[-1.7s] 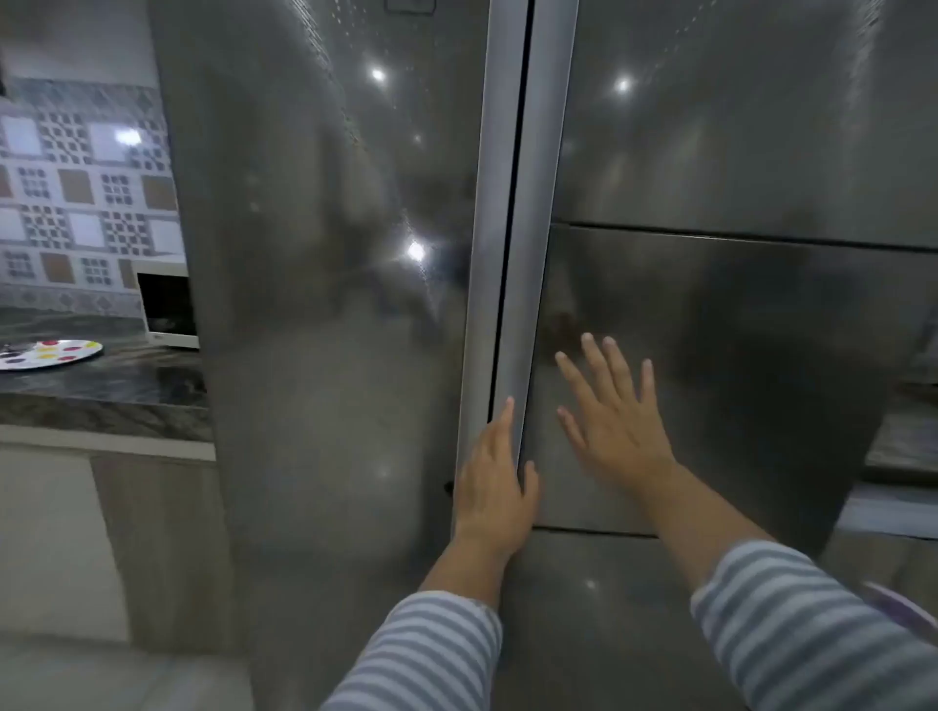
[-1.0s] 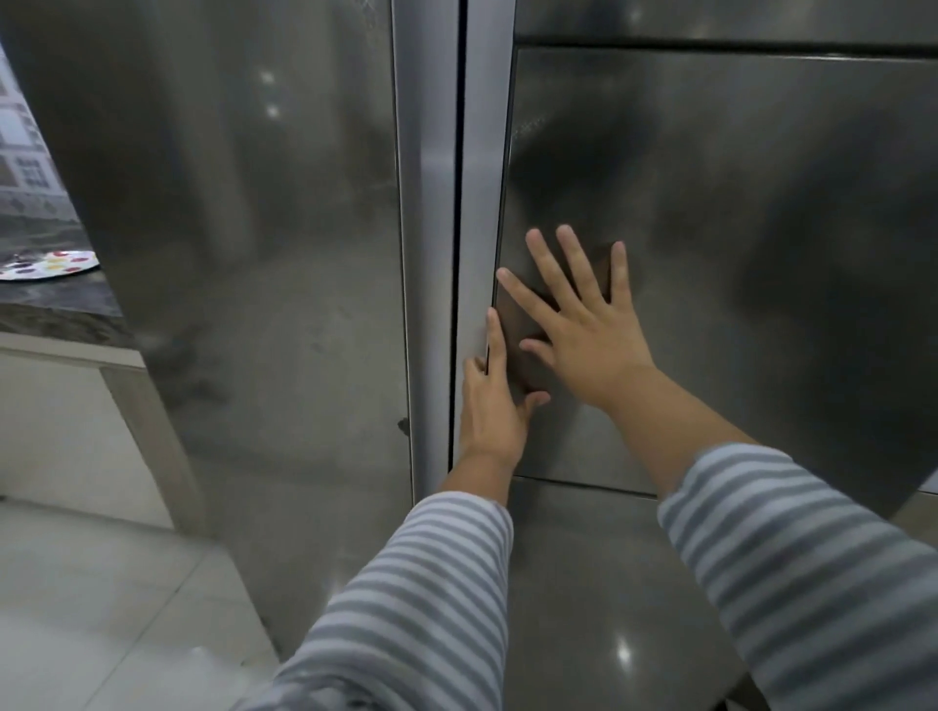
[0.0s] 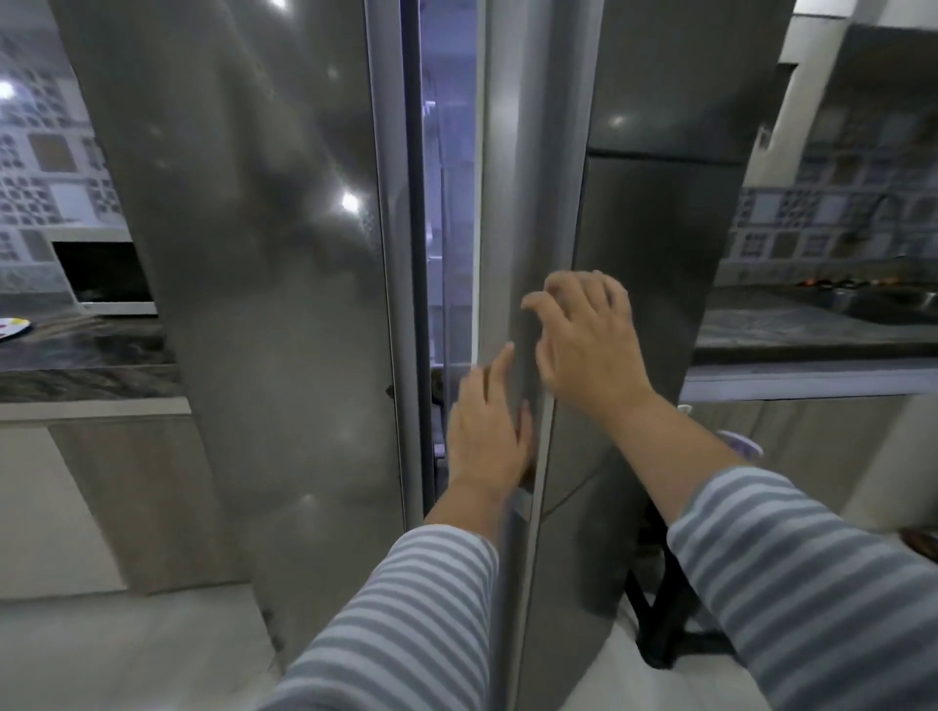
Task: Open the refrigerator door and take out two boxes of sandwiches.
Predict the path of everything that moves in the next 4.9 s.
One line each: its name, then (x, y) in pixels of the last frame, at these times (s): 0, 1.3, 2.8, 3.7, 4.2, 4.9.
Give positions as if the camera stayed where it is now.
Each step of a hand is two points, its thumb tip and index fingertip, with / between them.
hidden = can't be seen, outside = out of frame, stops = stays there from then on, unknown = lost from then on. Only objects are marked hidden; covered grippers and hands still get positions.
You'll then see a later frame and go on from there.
steel refrigerator door with panel: (630, 315) (864, 334) (691, 259) stops
clear plastic sandwich box: hidden (497, 235) (497, 235) (489, 228) (487, 228) (492, 275)
clear plastic sandwich box: hidden (531, 234) (531, 234) (524, 233) (523, 234) (546, 284)
triangular sandwich with brown crust: hidden (497, 234) (497, 234) (488, 227) (486, 226) (491, 272)
left hand: (524, 402)/(500, 339) (884, 489)/(750, 360) (498, 281)/(492, 254) (501, 237)/(489, 217) (498, 238)/(485, 212) (512, 283)/(489, 253)
right hand: (551, 337)/(536, 301) (826, 395)/(816, 318) (531, 281)/(532, 268) (514, 233)/(526, 218) (514, 238)/(528, 213) (530, 291)/(550, 259)

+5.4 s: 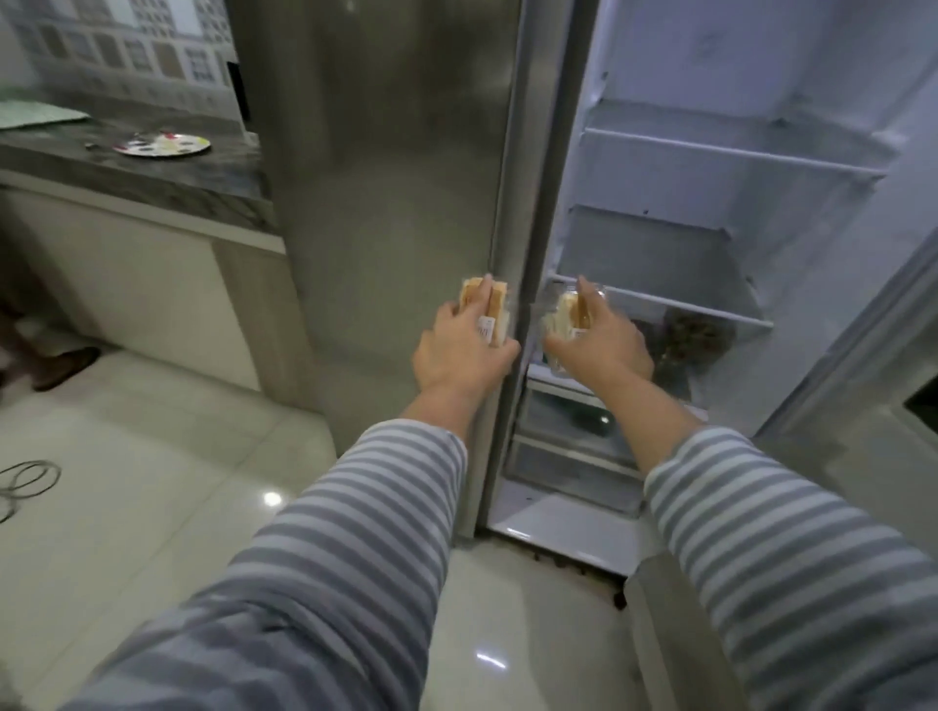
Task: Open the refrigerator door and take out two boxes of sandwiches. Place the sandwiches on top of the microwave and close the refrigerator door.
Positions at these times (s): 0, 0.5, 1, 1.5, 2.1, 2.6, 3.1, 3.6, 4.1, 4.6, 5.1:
clear plastic sandwich box: (485, 309) (62, 338) outside (34, 160) (129, 86) (211, 10) (277, 22) (274, 19) (256, 29) stops
clear plastic sandwich box: (569, 317) (207, 329) (89, 252) (119, 166) (192, 101) (262, 23) (315, 31) (310, 29) (296, 32) stops
triangular sandwich with brown crust: (484, 305) (56, 333) outside (30, 157) (127, 82) (209, 6) (277, 21) (274, 17) (256, 29) stops
left hand: (512, 331)/(488, 271) (112, 354)/(66, 293) (14, 273)/outside (69, 176)/(29, 134) (147, 97)/(132, 69) (225, 22)/outside (286, 31)/(279, 7) (284, 27)/(272, 3) (244, 103)/(248, 99) (191, 185)/(202, 192) (172, 261)/(188, 268)
right hand: (544, 328)/(584, 275) (191, 347)/(229, 279) (62, 274)/(102, 210) (105, 181)/(126, 136) (185, 113)/(203, 81) (253, 32)/outside (303, 35)/(324, 12) (299, 21)/(322, 11) (272, 106)/(278, 110) (221, 188)/(227, 200) (177, 272)/(195, 281)

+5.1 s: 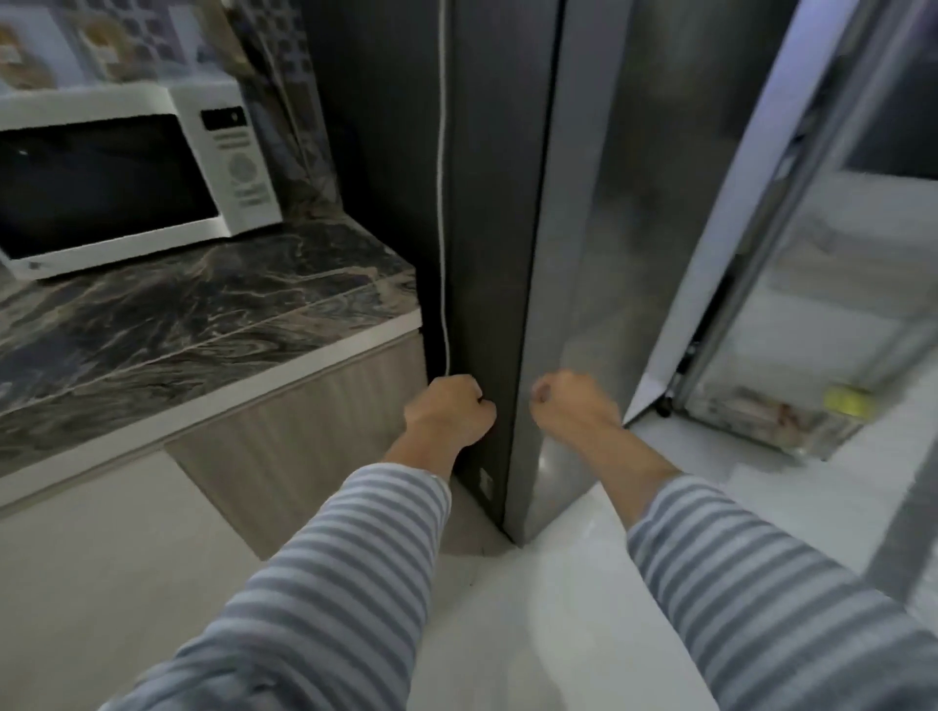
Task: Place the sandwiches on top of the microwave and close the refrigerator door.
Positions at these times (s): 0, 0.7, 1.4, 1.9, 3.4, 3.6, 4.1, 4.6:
steel refrigerator door with panel: (835, 249) (835, 249) (835, 249) outside outside outside outside outside
left hand: (486, 400)/(480, 402) outside outside outside outside outside outside outside
right hand: (537, 394)/(531, 395) outside outside outside outside outside outside outside

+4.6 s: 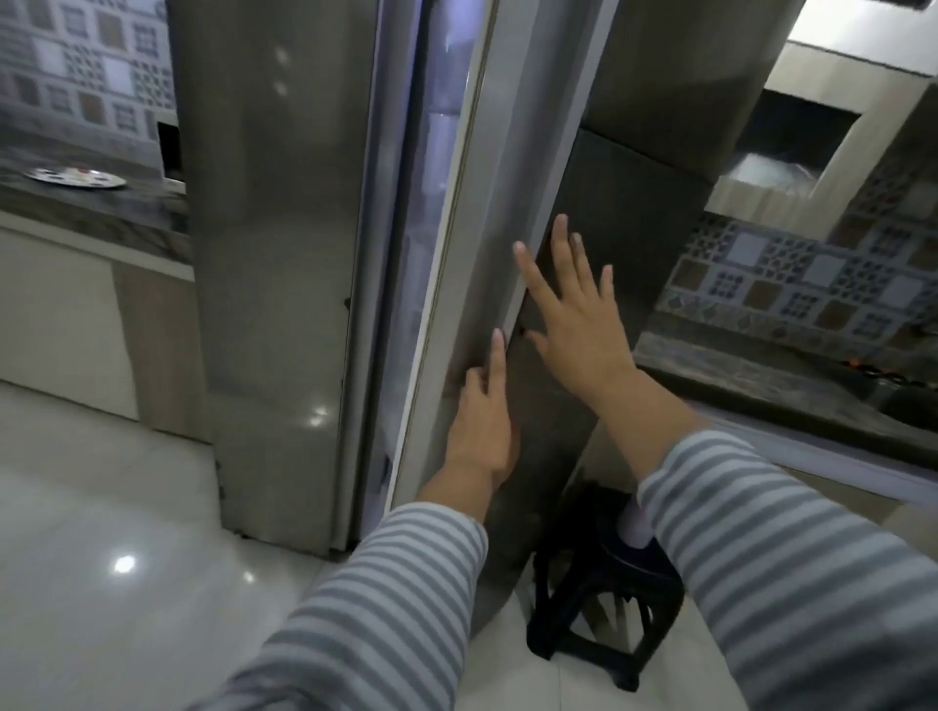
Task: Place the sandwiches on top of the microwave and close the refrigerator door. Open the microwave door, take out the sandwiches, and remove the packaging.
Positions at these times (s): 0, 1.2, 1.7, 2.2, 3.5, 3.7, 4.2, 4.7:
steel refrigerator door with panel: (564, 293) (508, 236) (507, 240) (415, 290) hidden hidden hidden hidden
left hand: (506, 408)/(493, 327) (414, 295)/(398, 233) (415, 292)/(402, 232) (217, 319)/(228, 317) (57, 218)/(74, 221) (88, 196)/(101, 203) (172, 157)/(185, 155) (242, 142)/(243, 125)
right hand: (532, 335)/(522, 241) (414, 250)/(413, 194) (411, 249)/(409, 200) (267, 305)/(258, 309) (98, 218)/(92, 222) (120, 201)/(116, 204) (200, 166)/(202, 166) (253, 143)/(261, 134)

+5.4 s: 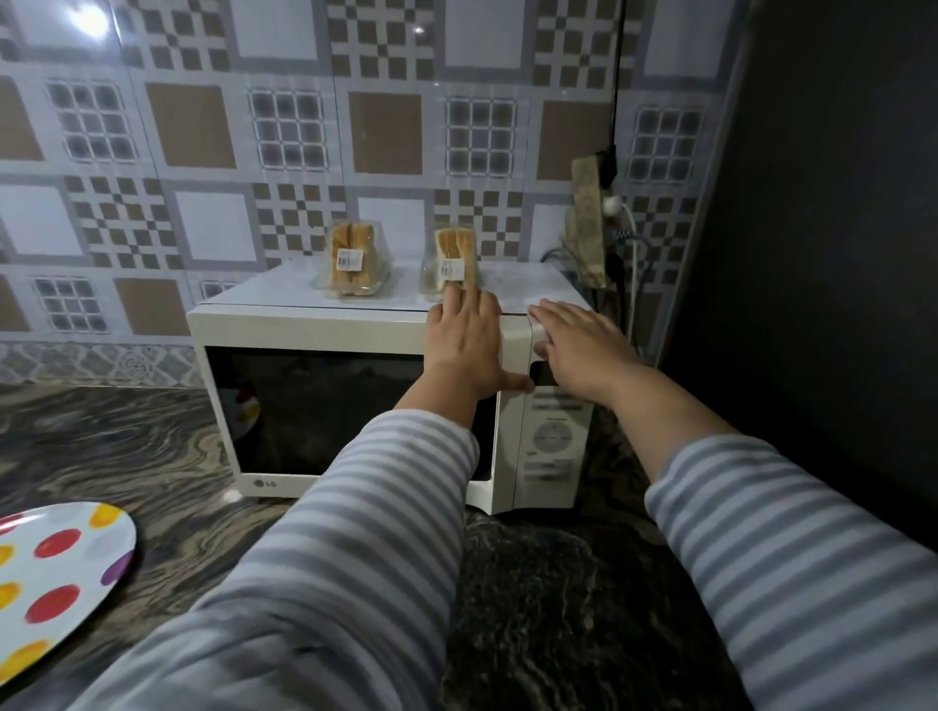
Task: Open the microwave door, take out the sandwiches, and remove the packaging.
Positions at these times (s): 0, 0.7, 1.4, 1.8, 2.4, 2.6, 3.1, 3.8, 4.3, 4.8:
white microwave door: (352, 410) (356, 426) (285, 501) (171, 557) (155, 550) (132, 537) (80, 509) stops
clear plastic sandwich box: (353, 258) (353, 258) (353, 258) (353, 258) (353, 258) (353, 258) (353, 258) (360, 248) (344, 257) (333, 436)
clear plastic sandwich box: (453, 261) (453, 261) (453, 261) (453, 261) (453, 261) (453, 261) (453, 261) (444, 246) (432, 259) (451, 453)
triangular sandwich with brown crust: (352, 257) (352, 257) (352, 257) (352, 257) (352, 257) (352, 257) (352, 257) (357, 241) (341, 251) (332, 430)
left hand: (535, 377)/(490, 297) (411, 330)/(385, 303) (313, 390)/(289, 334) (87, 445)/(131, 372) outside/(35, 372) (166, 383)/(196, 348) (354, 269)/(331, 225) (383, 257)/(360, 213) (369, 272)/(339, 217) (373, 475)/(333, 386)
right hand: (538, 337)/(531, 297) (503, 312)/(499, 293) (381, 403)/(400, 370) outside/(176, 415) (62, 485)/(190, 423) (223, 437)/(298, 391) (412, 273)/(440, 238) (425, 263)/(443, 215) (416, 277)/(436, 220) (423, 472)/(457, 390)

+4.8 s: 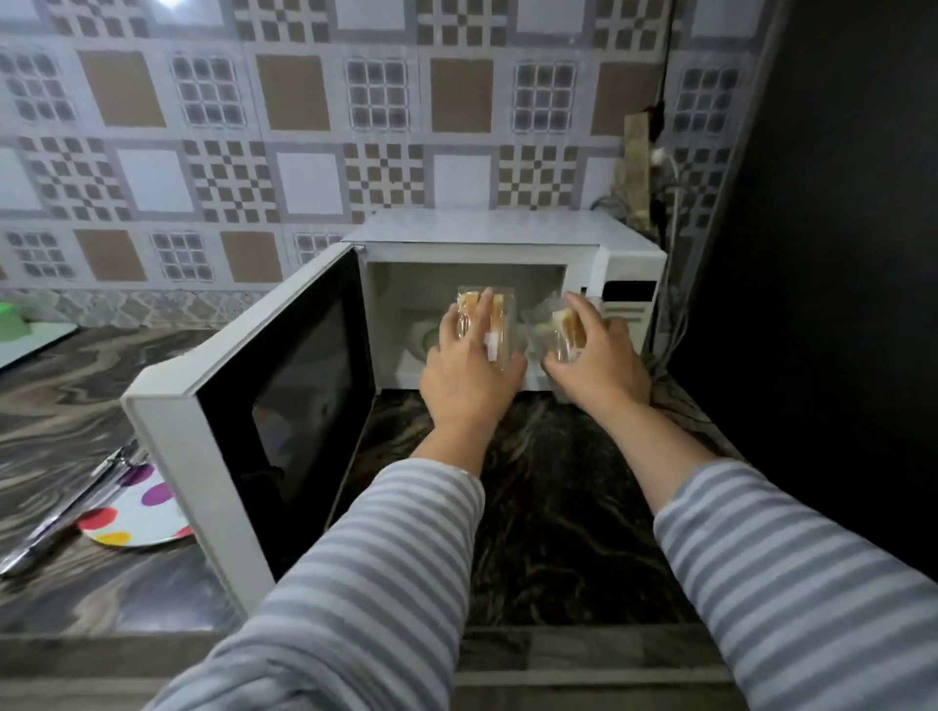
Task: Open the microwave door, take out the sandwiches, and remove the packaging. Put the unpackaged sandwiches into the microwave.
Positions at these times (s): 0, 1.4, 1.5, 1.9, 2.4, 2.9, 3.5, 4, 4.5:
clear plastic sandwich box: (484, 324) (536, 451) (536, 453) (537, 458) (536, 456) (536, 433) (533, 438) (537, 455) (532, 471)
clear plastic sandwich box: (567, 334) (628, 451) stops
triangular sandwich with brown crust: (482, 320) (535, 449) (535, 450) (535, 455) (535, 453) (536, 447) (541, 433) (603, 496) (616, 493)
left hand: (520, 346)/(487, 286) (542, 489)/(516, 433) (547, 497)/(517, 436) (548, 505)/(512, 437) (541, 495)/(508, 433) (531, 397)/(534, 381) (527, 403)/(531, 384) (528, 474)/(534, 435) (519, 515)/(531, 484)
right hand: (548, 348)/(569, 291) (548, 495)/(540, 490) (550, 497)/(542, 492) (557, 496)/(551, 502) (561, 483)/(553, 483) (512, 447)/(539, 439) (522, 433)/(549, 436) (591, 495)/(622, 494) (607, 492)/(636, 501)

